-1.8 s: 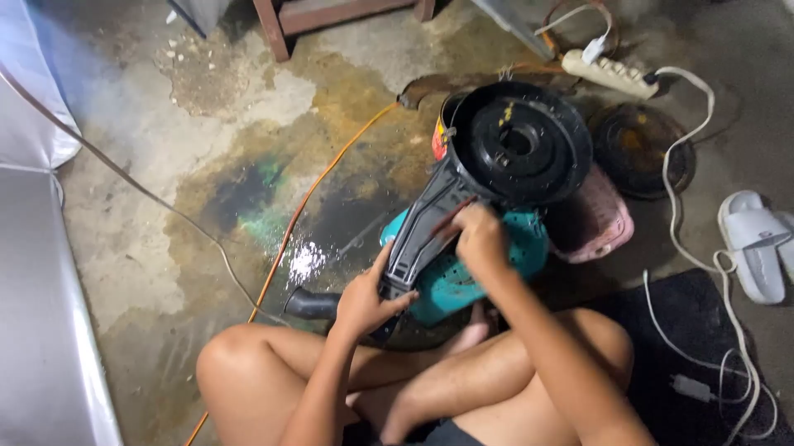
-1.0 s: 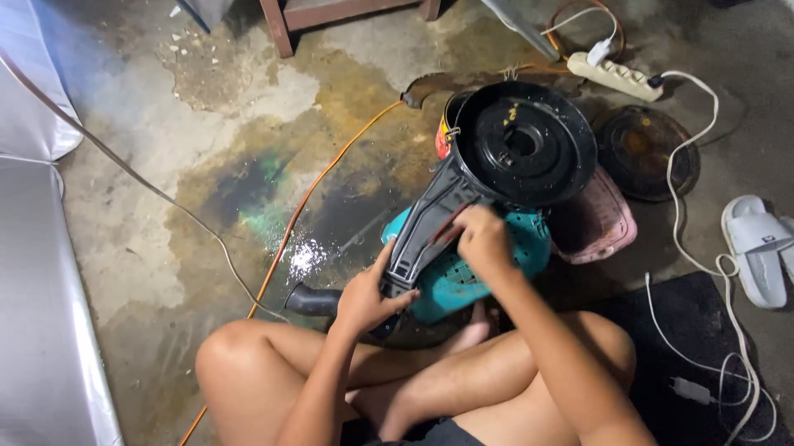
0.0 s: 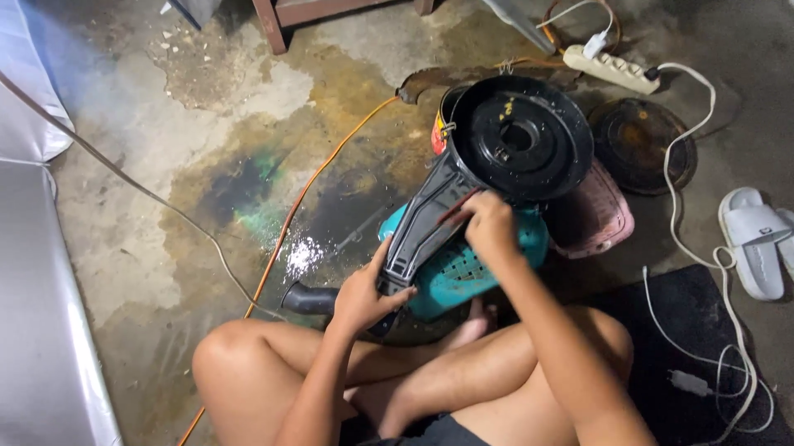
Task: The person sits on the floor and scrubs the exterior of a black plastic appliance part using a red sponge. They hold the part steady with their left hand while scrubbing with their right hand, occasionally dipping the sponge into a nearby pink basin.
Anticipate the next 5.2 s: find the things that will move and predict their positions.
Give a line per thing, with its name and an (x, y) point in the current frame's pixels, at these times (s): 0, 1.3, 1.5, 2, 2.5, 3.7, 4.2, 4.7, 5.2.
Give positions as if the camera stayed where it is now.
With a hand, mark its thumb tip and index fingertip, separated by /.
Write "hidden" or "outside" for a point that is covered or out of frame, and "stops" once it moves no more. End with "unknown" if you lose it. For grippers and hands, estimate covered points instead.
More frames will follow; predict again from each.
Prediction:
red scrubbing sponge: (457, 211) (455, 215) (436, 241) (449, 221) (451, 220) (436, 244) (446, 226) (454, 220) (427, 251)
right hand: (479, 209)/(464, 213) (477, 215)/(464, 212) (455, 236)/(442, 234) (465, 222)/(453, 221) (470, 217)/(457, 218) (457, 240)/(443, 240) (465, 224)/(452, 222) (476, 216)/(461, 218) (446, 246)/(434, 247)

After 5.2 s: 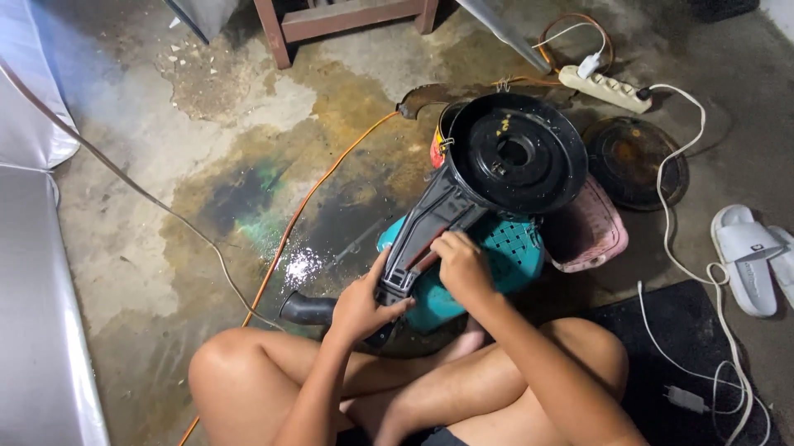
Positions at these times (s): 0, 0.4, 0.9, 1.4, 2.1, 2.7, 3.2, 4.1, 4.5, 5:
red scrubbing sponge: (426, 256) (432, 247) (423, 262) (430, 250) (534, 227) (594, 213) (620, 200) (452, 226) (430, 253) (450, 227)
right hand: (445, 252)/(432, 253) (448, 245)/(436, 246) (437, 253)/(428, 258) (454, 248)/(439, 252) (560, 231)/(567, 230) (583, 213)/(586, 213) (615, 203)/(624, 201) (466, 241)/(454, 221) (447, 257)/(433, 247) (473, 228)/(458, 221)

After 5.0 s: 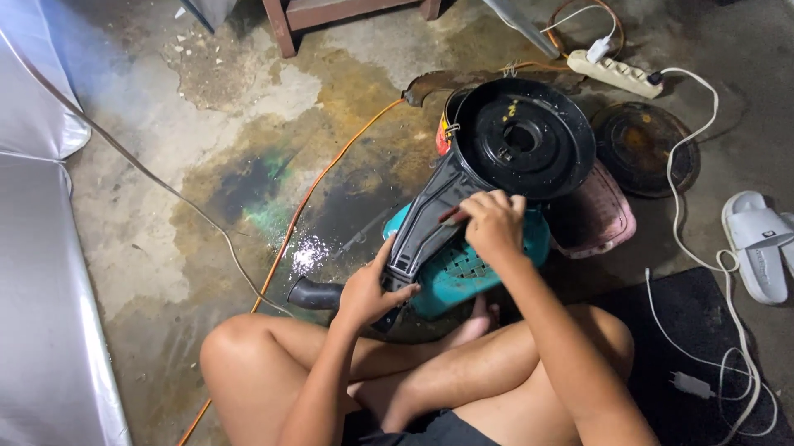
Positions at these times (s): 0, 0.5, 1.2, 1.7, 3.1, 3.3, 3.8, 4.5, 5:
red scrubbing sponge: (454, 216) (441, 232) (455, 221) (431, 243) (440, 232) (444, 233) (440, 239) (474, 210) (483, 210)
right hand: (477, 217)/(462, 210) (463, 230)/(446, 226) (473, 219)/(459, 216) (451, 244)/(432, 239) (462, 230)/(445, 219) (460, 236)/(444, 225) (456, 243)/(444, 231) (469, 220)/(503, 172) (457, 227)/(469, 204)

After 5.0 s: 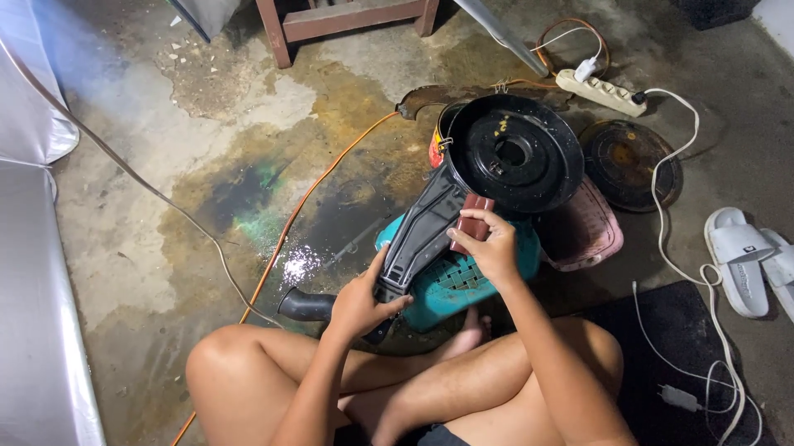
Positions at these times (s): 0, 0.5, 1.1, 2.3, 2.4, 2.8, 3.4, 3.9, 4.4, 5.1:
red scrubbing sponge: (473, 219) (473, 220) (478, 219) (474, 220) (477, 220) (451, 236) (429, 254) (433, 251) (434, 252) (429, 257)
right hand: (447, 236)/(460, 214) (451, 229)/(459, 213) (454, 228)/(468, 215) (452, 223)/(464, 214) (456, 221)/(465, 215) (424, 239)/(422, 242) (408, 256)/(406, 262) (405, 262)/(411, 257) (402, 270)/(408, 261) (413, 291)/(407, 268)

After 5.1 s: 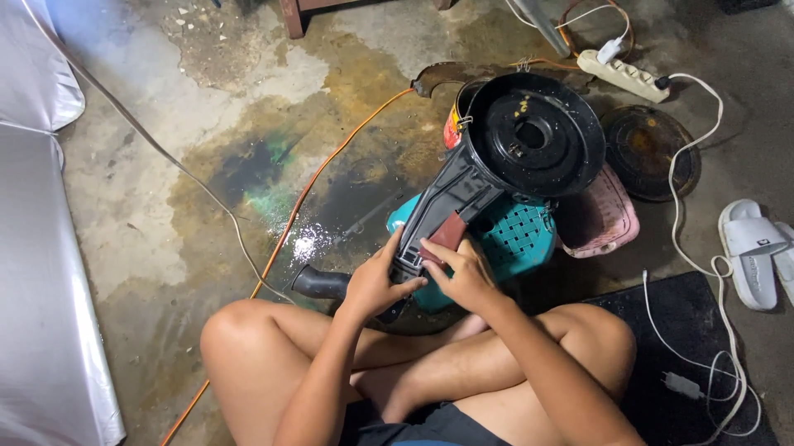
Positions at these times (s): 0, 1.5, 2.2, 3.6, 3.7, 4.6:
red scrubbing sponge: (444, 235) (438, 242) (445, 219) (429, 233) (427, 238) (438, 225)
left hand: (424, 282)/(400, 224) (415, 296)/(391, 229) stops
right hand: (427, 268)/(422, 245) (421, 267)/(411, 253) (433, 246)/(422, 234) (419, 259)/(421, 262) (417, 265)/(420, 267) (423, 246)/(425, 249)

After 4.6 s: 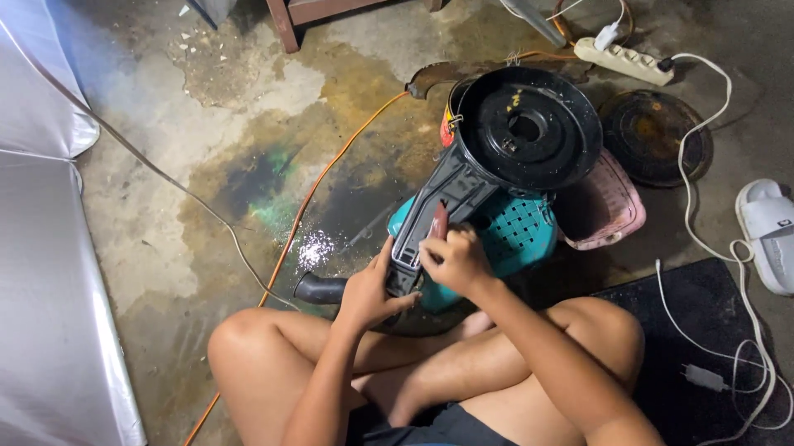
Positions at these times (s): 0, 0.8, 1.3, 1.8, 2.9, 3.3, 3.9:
red scrubbing sponge: (438, 227) (439, 225) (428, 246) (441, 224) (449, 217) (443, 223) (449, 217)
right hand: (424, 248)/(426, 251) (424, 248)/(428, 254) (412, 271)/(413, 273) (425, 247)/(425, 249) (425, 244)/(429, 249) (424, 246)/(429, 252) (427, 242)/(429, 243)

